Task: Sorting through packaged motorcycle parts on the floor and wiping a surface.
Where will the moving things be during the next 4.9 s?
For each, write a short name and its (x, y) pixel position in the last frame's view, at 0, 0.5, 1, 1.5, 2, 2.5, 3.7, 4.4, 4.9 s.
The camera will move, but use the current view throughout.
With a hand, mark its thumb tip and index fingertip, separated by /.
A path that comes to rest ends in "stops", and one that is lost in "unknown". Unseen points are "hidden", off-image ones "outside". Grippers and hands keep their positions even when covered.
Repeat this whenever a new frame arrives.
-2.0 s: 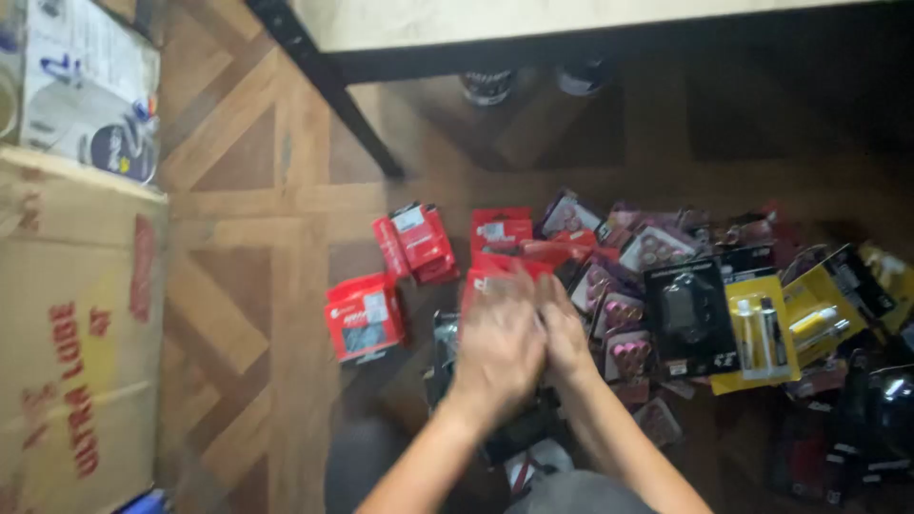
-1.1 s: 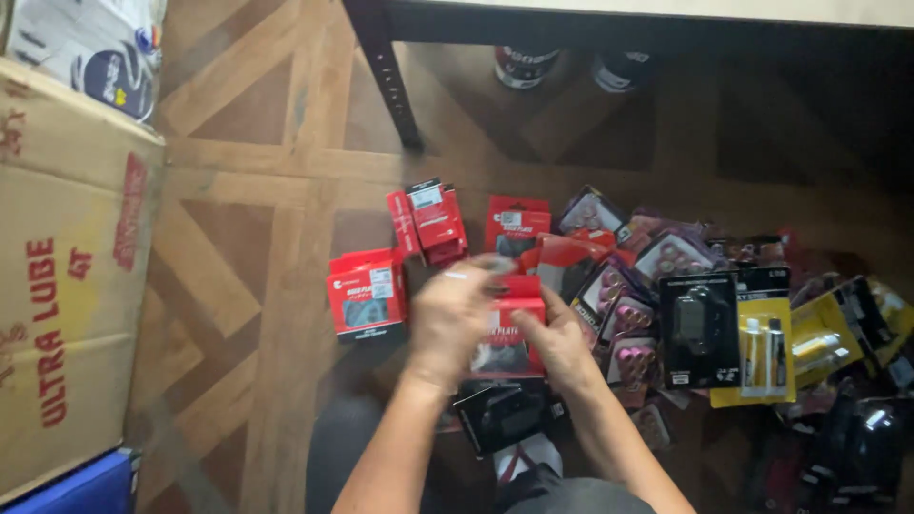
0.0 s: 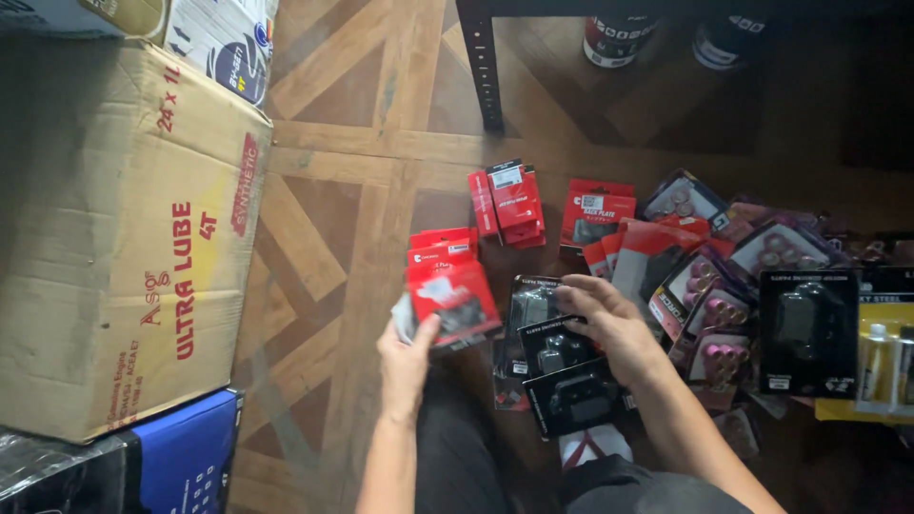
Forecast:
red back plate box: (454, 300) (428, 269) (445, 276) stops
red back plate box: (597, 214) (597, 214) (597, 214) (574, 216) (551, 258) (594, 315) (570, 409) (630, 361) (571, 342)
white wiping cloth: (404, 317) (385, 289) (498, 264) (550, 231) (501, 274) (578, 293) (545, 341) (537, 384) (531, 411)
left hand: (442, 321)/(420, 302) (409, 291)/(385, 283) (520, 270)/(508, 255) (561, 244)/(532, 231) (521, 290)/(506, 263) (610, 321)/(583, 278) (526, 357)/(540, 351) (595, 363)/(603, 316) (542, 382)/(536, 363)
right hand: (576, 292)/(568, 279) (578, 293)/(571, 281) (567, 305)/(559, 294) (591, 292)/(609, 279) (603, 292)/(599, 272) (600, 294)/(589, 279) (560, 403)/(552, 360) (649, 309)/(603, 291) (587, 323)/(569, 303)

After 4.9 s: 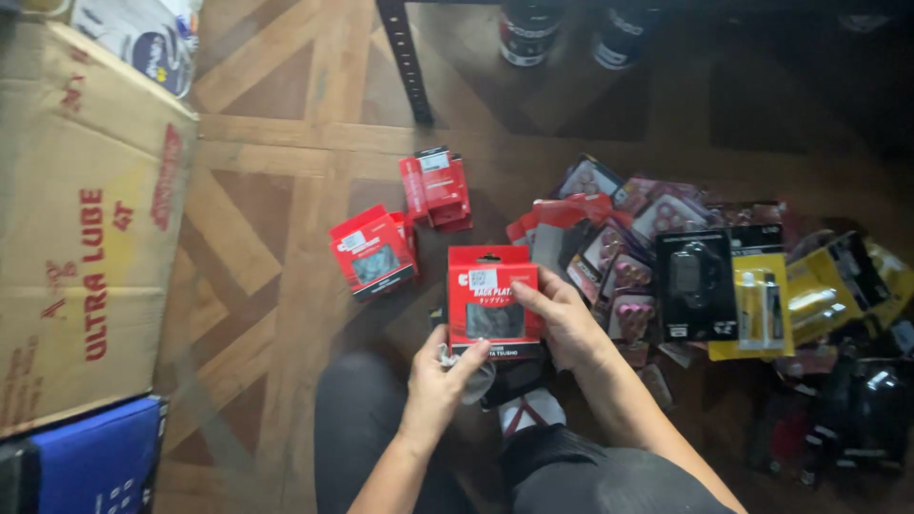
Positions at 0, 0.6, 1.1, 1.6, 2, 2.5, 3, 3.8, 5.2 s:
red back plate box: (493, 300) (358, 239) (352, 226) (352, 226) (373, 222) (380, 221) (361, 214) stops
white wiping cloth: (474, 377) (376, 307) (320, 286) (315, 264) (334, 249) hidden hidden hidden hidden
small red parts box: (443, 181) (443, 181) (443, 181) (443, 181) (443, 181) (443, 181) (443, 181) (443, 181) (472, 181)
small red parts box: (413, 188) (413, 188) (413, 188) (413, 188) (413, 188) (413, 188) (413, 188) (413, 188) (443, 172)
bunch of black blister packs: (514, 377) (514, 377) (514, 377) (514, 377) (514, 377) (514, 377) (494, 328) (552, 323) (573, 279)
left hand: (482, 347)/(478, 333) (367, 269)/(368, 287) (324, 233)/(318, 242) (300, 223)/(321, 225) (310, 196)/(348, 210) (370, 237)/(364, 227) (465, 364)/(431, 347) (526, 321)/(518, 280) (470, 197)/(449, 197)
right hand: (520, 288)/(505, 272) (537, 264)/(532, 251) (449, 246)/(447, 230) (422, 242)/(431, 226) (424, 226)/(432, 217) (400, 243)/(417, 227) (443, 316)/(455, 296) (530, 291)/(545, 273) (532, 253)/(547, 238)

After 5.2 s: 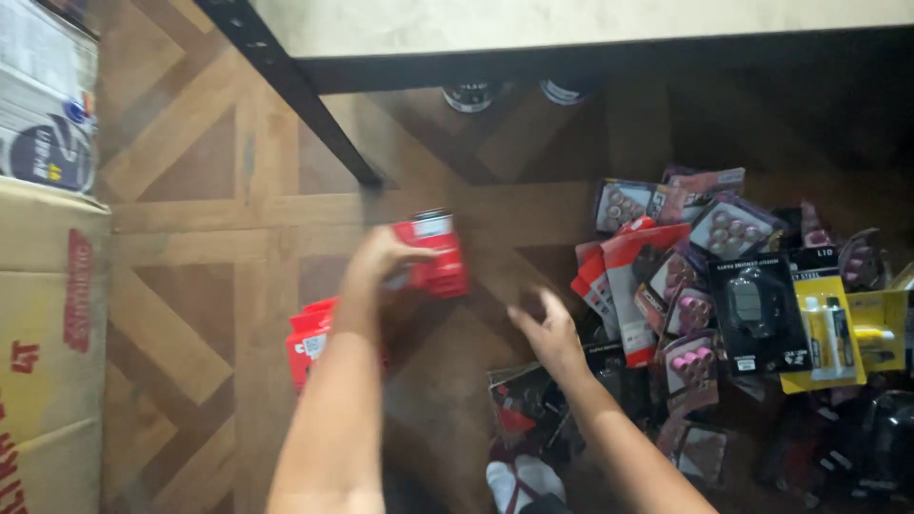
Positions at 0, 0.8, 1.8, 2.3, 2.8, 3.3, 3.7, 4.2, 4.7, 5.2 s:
white wiping cloth: hidden (476, 376) (450, 426) (418, 401) (390, 378) (377, 363) (414, 359) (488, 339) (442, 324) (452, 344)
small red parts box: (437, 250) (542, 333) (450, 469) (408, 396) (408, 292) (383, 320) stops
small red parts box: (404, 246) (497, 303) (497, 303) (497, 303) (497, 303) (497, 303) (497, 311) (493, 384) (481, 402) (467, 458)
left hand: (439, 257)/(417, 258) (500, 350)/(482, 344) (466, 398)/(463, 396) (465, 376)/(458, 363) (371, 349)/(380, 366) (343, 338)/(365, 350) (411, 364)/(410, 344) (473, 362)/(480, 321) (420, 359)/(428, 316) (439, 394)/(456, 395)
right hand: (511, 309)/(524, 288) (547, 309)/(547, 292) (486, 445)/(477, 417) (474, 367)/(472, 345) (440, 305)/(451, 277) (432, 321)/(425, 295) (510, 333)/(518, 299) (494, 358)/(491, 324) (495, 398)/(474, 364) (476, 431)/(464, 390)

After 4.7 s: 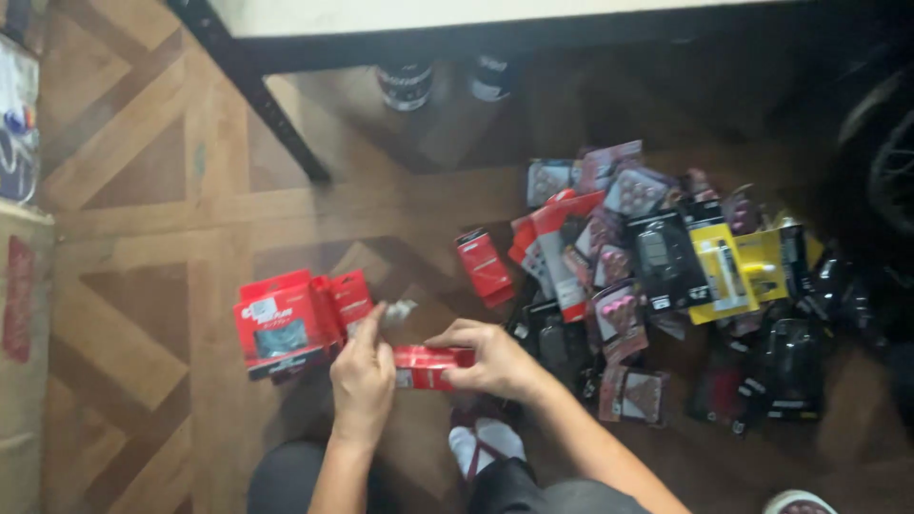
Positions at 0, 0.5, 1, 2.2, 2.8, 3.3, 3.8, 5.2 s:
white wiping cloth: (396, 314) (408, 333) (420, 352) (403, 391) (375, 287) (380, 366) (375, 371) (391, 371)
small red parts box: (431, 367) (421, 416) (381, 390) (306, 287) (306, 287) (306, 287) (306, 287) hidden
small red parts box: (484, 266) (484, 266) (484, 266) (484, 266) (420, 290) (421, 335) (399, 346) (309, 267)
left hand: (378, 351)/(381, 308) (402, 385)/(419, 385) (370, 364)/(386, 347) (418, 394)/(398, 404) (393, 328)/(387, 305) (382, 334)/(398, 327) (401, 368)/(404, 354) (396, 378)/(389, 348)
right hand: (453, 376)/(431, 348) (433, 401)/(419, 364) (420, 394)/(416, 332) (386, 307)/(392, 289) (421, 325)/(435, 244) (436, 370)/(422, 303) (431, 343)/(419, 314) (400, 307)/(403, 279)

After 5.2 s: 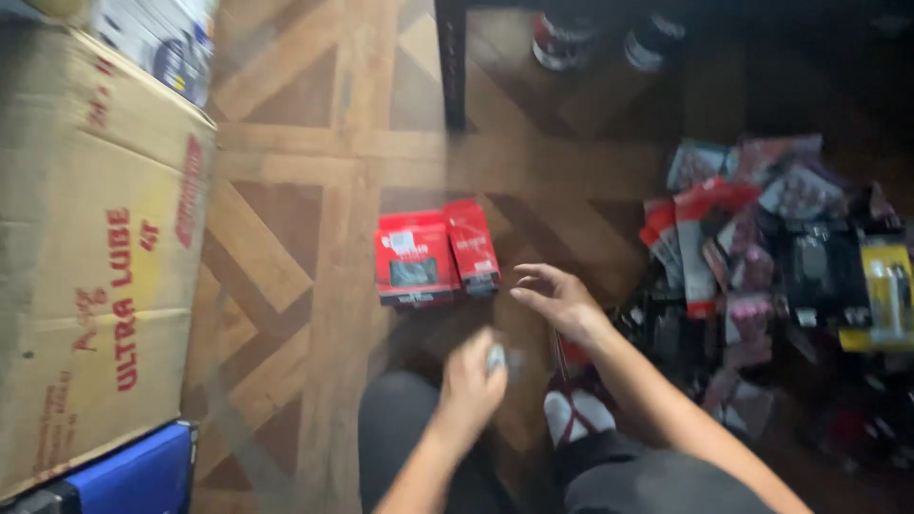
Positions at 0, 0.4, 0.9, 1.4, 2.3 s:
white wiping cloth: (496, 358) (426, 185) (473, 210) (538, 244) outside
left hand: (500, 366)/(497, 335) (449, 206)/(455, 199) (434, 227)/(437, 216) (547, 289)/(550, 262) outside
right hand: (511, 297)/(515, 270) (485, 351)/(485, 337) (453, 340)/(454, 314) (534, 299)/(516, 287) (913, 390)/outside

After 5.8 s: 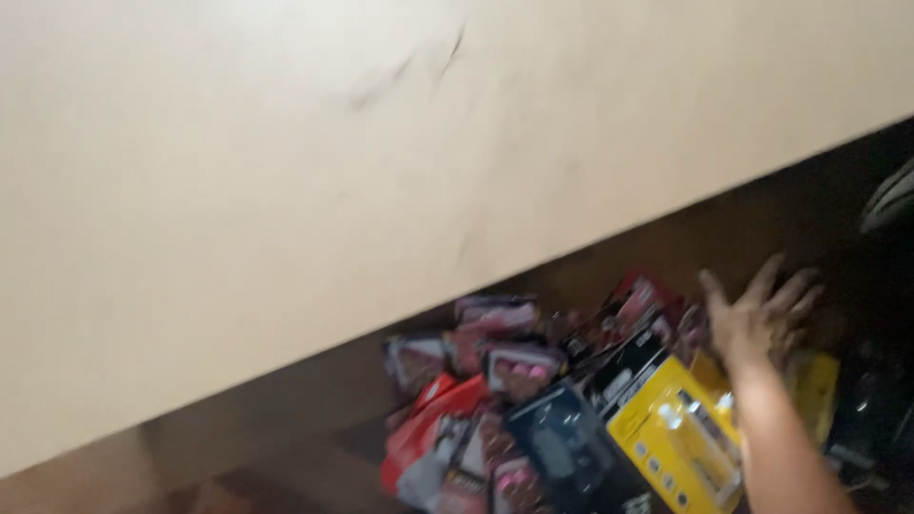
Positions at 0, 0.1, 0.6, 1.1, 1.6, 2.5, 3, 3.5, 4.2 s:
white wiping cloth: hidden hidden hidden hidden (806, 139) outside (761, 138) hidden hidden
right hand: (707, 272)/(781, 254) (702, 270)/(780, 256) (687, 277)/(775, 254) (678, 276)/(759, 256) (711, 315)/(762, 265) (696, 285)/(774, 265) (693, 303)/(763, 271) (696, 298)/(770, 276) (688, 287)/(763, 265)

